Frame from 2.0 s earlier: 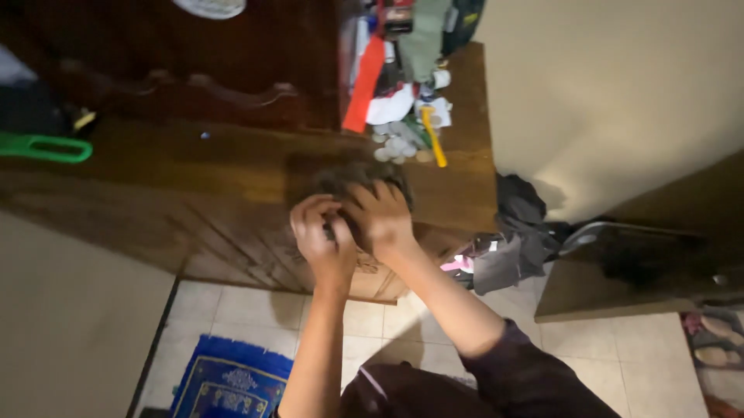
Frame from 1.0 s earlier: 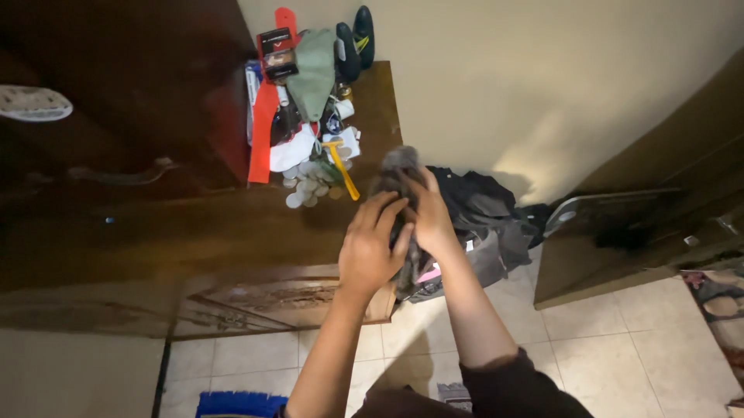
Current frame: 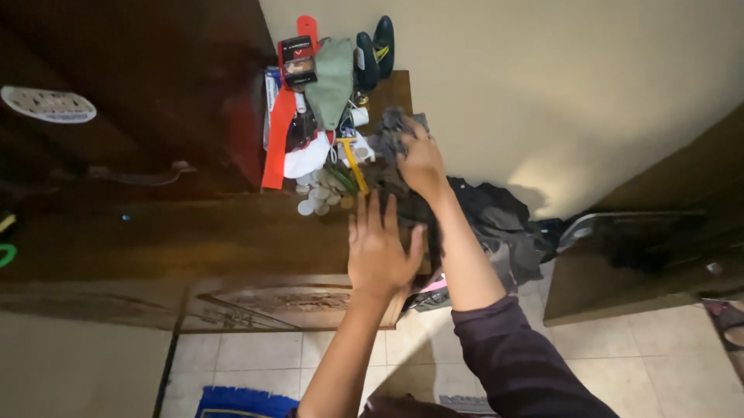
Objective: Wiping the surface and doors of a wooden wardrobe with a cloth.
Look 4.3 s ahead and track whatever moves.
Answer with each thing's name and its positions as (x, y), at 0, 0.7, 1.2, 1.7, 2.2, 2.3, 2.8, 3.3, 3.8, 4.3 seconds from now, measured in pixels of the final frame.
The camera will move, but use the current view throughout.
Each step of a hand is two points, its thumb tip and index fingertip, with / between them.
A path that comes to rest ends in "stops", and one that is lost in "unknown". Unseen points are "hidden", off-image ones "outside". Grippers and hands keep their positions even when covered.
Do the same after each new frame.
grey checked cloth: (401, 157) (402, 206) (381, 258) (312, 282) (188, 176) (187, 183) (154, 222) (143, 228) (145, 246) (145, 223)
left hand: (419, 228)/(388, 196) (395, 235)/(378, 204) (332, 252)/(342, 224) (260, 260)/(258, 239) (151, 281)/(145, 258) (126, 283)/(117, 262) (86, 271)/(74, 255) (110, 261)/(101, 247) (112, 270)/(95, 254) (103, 269)/(89, 258)
right hand: (401, 157)/(398, 137) (409, 222)/(413, 197) (370, 279)/(385, 256) (321, 295)/(322, 270) (179, 191)/(203, 170) (175, 204)/(197, 177) (133, 236)/(132, 221) (134, 245)/(120, 227) (166, 268)/(146, 249) (140, 243)/(126, 227)

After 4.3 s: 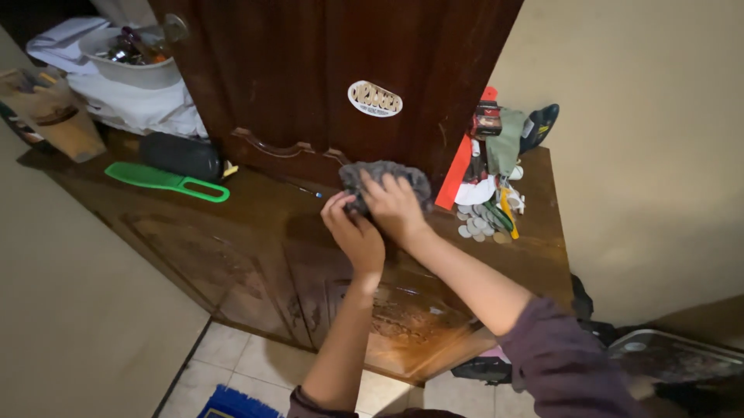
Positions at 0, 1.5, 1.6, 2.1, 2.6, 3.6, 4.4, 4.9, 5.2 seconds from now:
grey checked cloth: (384, 185) (307, 171) (306, 173) (290, 125) (284, 183) (222, 143) (236, 116) outside outside
left hand: (354, 211)/(352, 199) (281, 214)/(268, 192) (282, 214)/(269, 194) (269, 210)/(262, 187) (264, 191)/(235, 172) (265, 189)/(205, 174) (270, 179)/(210, 155) (274, 183)/(227, 148) (273, 174)/(226, 141)
right hand: (374, 200)/(367, 184) (290, 171)/(291, 161) (290, 172)/(292, 163) (266, 141)/(261, 119) (267, 196)/(261, 178) (194, 181)/(195, 136) (214, 125)/(214, 102) outside outside

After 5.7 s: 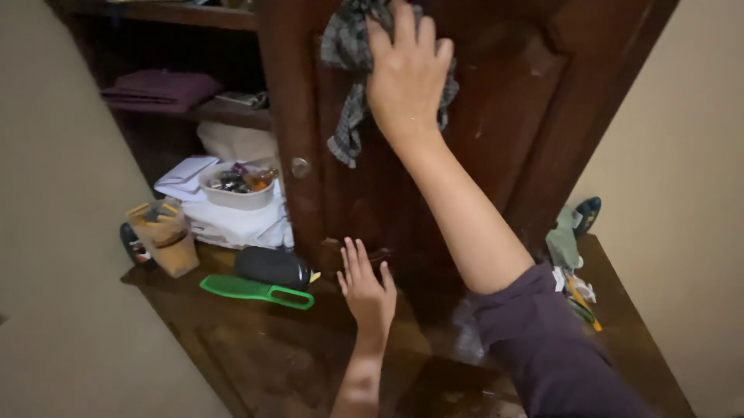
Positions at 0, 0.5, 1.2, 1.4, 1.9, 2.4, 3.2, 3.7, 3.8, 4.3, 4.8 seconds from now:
grey checked cloth: (381, 64) (431, 102) (513, 118) (497, 161) (475, 272) (442, 317) (403, 308) (375, 289) (374, 298) (408, 311) (477, 286)
left hand: (382, 263)/(356, 240) (382, 262)/(359, 244) (424, 269)/(409, 247) (434, 278)/(420, 256) (435, 308)/(428, 281) (399, 322)/(381, 296) (367, 316)/(356, 300) (357, 322)/(345, 309) (351, 324)/(340, 311) (349, 320)/(340, 307) (437, 321)/(423, 299)
right hand: (388, 48)/(374, 16) (446, 110)/(438, 79) (527, 136)/(529, 96) (507, 180)/(507, 145) (480, 288)/(477, 261) (442, 323)/(434, 307) (397, 310)/(392, 295) (360, 306)/(357, 281) (356, 318)/(359, 294) (401, 310)/(397, 301) (489, 302)/(484, 278)

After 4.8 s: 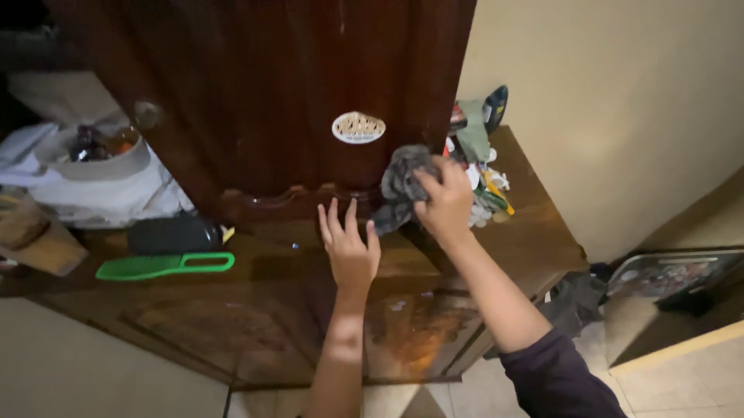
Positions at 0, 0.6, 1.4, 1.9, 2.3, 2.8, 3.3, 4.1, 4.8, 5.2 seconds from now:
grey checked cloth: (409, 181) (450, 112) outside outside outside outside outside outside (350, 164) (353, 200)
left hand: (370, 222)/(353, 202) (414, 206)/(398, 181) (400, 194)/(386, 168) (391, 184)/(377, 158) (372, 183)/(357, 157) (365, 178)/(342, 152) (361, 173)/(333, 143) (361, 176)/(335, 149) (346, 228)/(341, 218) (344, 238)/(341, 229)
right hand: (422, 196)/(416, 172) (444, 136)/(455, 105) outside outside outside outside outside outside (344, 169)/(337, 141) (344, 201)/(335, 180)

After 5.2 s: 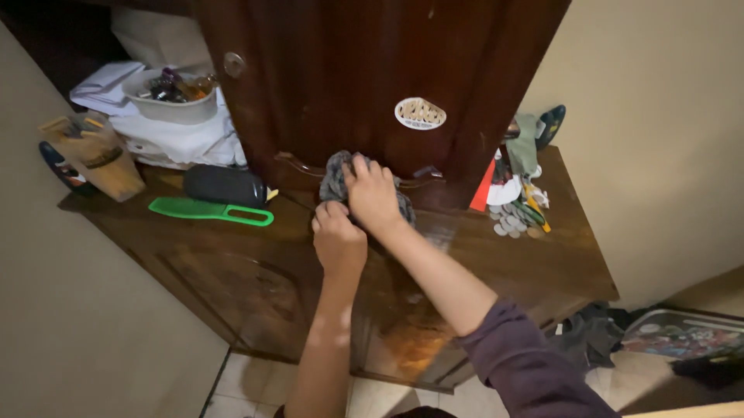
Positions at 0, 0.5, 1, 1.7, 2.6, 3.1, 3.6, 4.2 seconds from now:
grey checked cloth: (360, 186) (412, 246) (395, 241) (376, 249) (365, 249) (419, 248) (567, 296) (483, 249)
left hand: (344, 218)/(343, 209) (366, 235)/(365, 220) (367, 238)/(363, 224) (330, 244)/(300, 243) (320, 241)/(308, 237) (381, 227)/(377, 223) (477, 246)/(483, 238) (449, 234)/(447, 224)
right hand: (352, 185)/(348, 164) (425, 256)/(417, 223) (387, 263)/(379, 237) (364, 274)/(373, 238) (353, 270)/(349, 236) (410, 271)/(411, 251) (567, 314)/(565, 293) (472, 267)/(477, 243)

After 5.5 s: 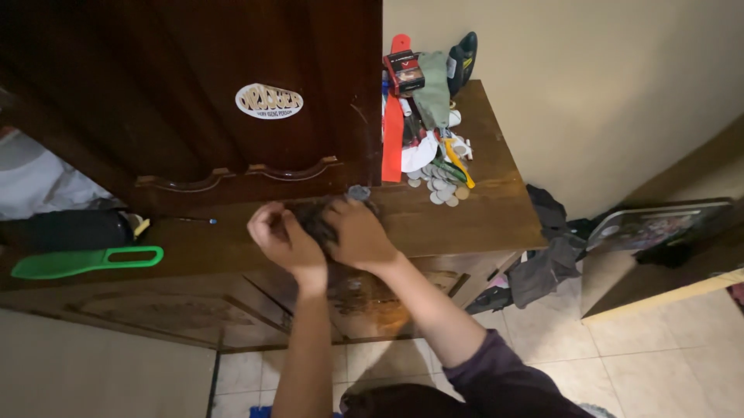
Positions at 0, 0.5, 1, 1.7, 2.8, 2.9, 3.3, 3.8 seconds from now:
grey checked cloth: (335, 218) (316, 176) (307, 192) (311, 195) (305, 114) (297, 92) outside outside
left hand: (286, 212)/(279, 207) (251, 202)/(255, 200) (246, 197)/(247, 187) (236, 195)/(237, 186) (249, 188)/(238, 164) (248, 191)/(230, 165) (253, 200)/(234, 167) (258, 195)/(235, 161)
right hand: (327, 243)/(325, 221) (325, 204)/(327, 169) (312, 212)/(307, 185) (302, 206)/(301, 189) (283, 132)/(298, 93) (279, 106)/(287, 54) outside outside

